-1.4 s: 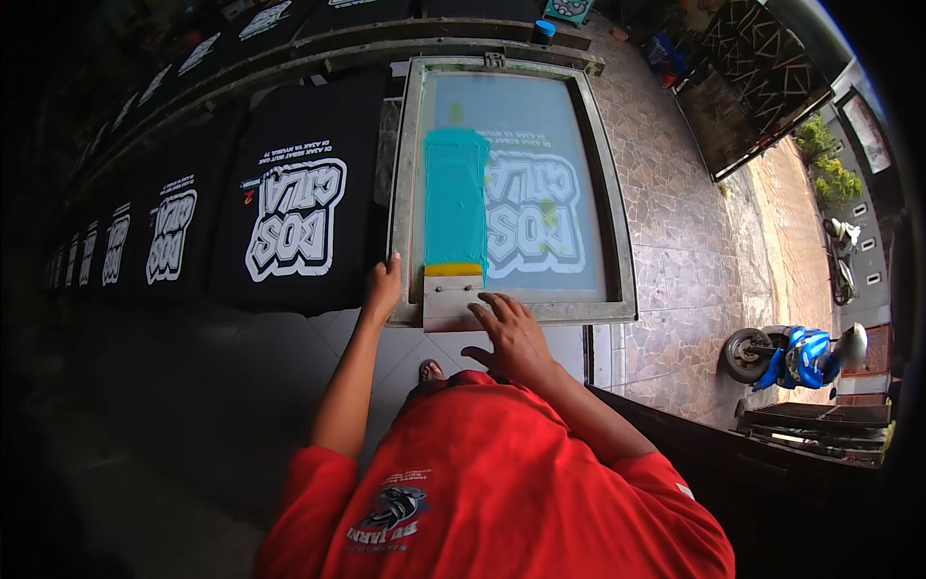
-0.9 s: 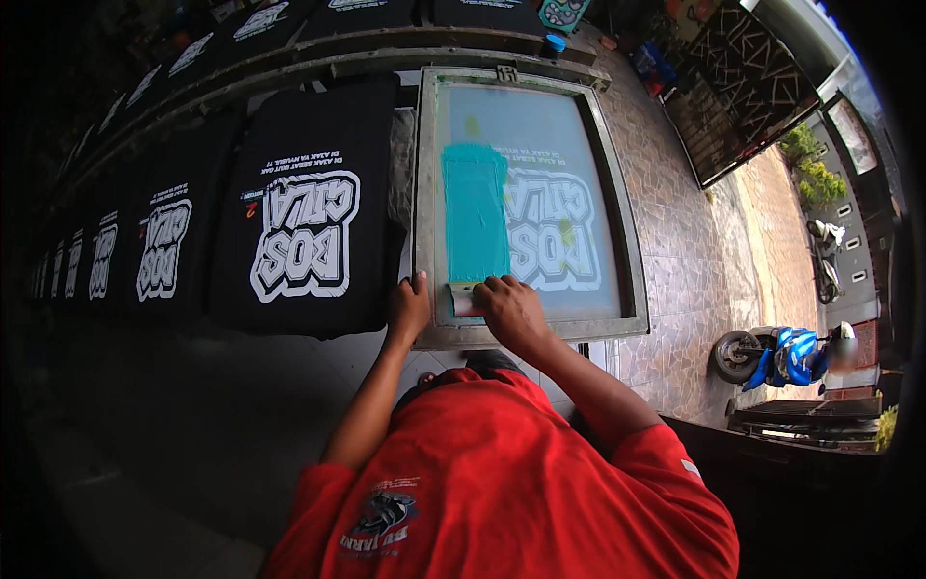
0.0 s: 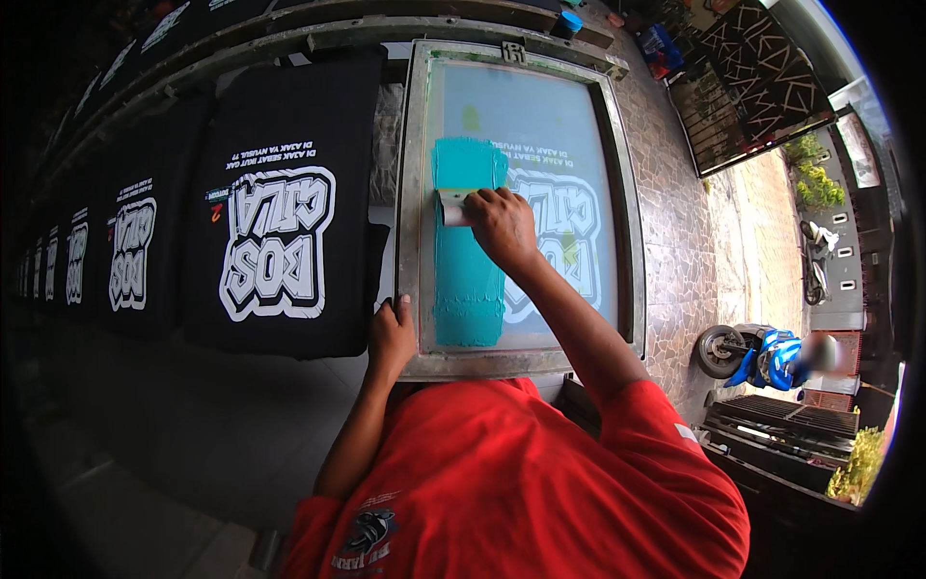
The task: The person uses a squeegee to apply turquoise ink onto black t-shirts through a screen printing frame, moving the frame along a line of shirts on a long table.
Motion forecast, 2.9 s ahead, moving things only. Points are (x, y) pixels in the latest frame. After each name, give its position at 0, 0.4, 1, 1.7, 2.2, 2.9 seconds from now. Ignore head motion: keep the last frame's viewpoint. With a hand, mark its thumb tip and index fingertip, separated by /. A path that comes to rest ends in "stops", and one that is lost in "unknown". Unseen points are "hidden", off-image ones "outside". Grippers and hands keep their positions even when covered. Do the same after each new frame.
metal screen printing frame: (517, 206) (517, 202) (521, 206) (522, 210) (518, 217) (245, 235)
metal squeegee with yellow blade: (463, 207) (464, 221) (477, 149) (473, 346) (463, 344) (187, 358)
left hand: (406, 296)/(401, 313) (408, 294)/(404, 310) (408, 287)/(403, 305) (394, 278)/(390, 296) (378, 285)/(379, 305) (160, 301)/(170, 320)
right hand: (478, 206)/(478, 204) (482, 218)/(479, 215) (495, 161)/(496, 156) (494, 365)/(522, 324) (654, 302)/(641, 327) (382, 332)/(388, 347)

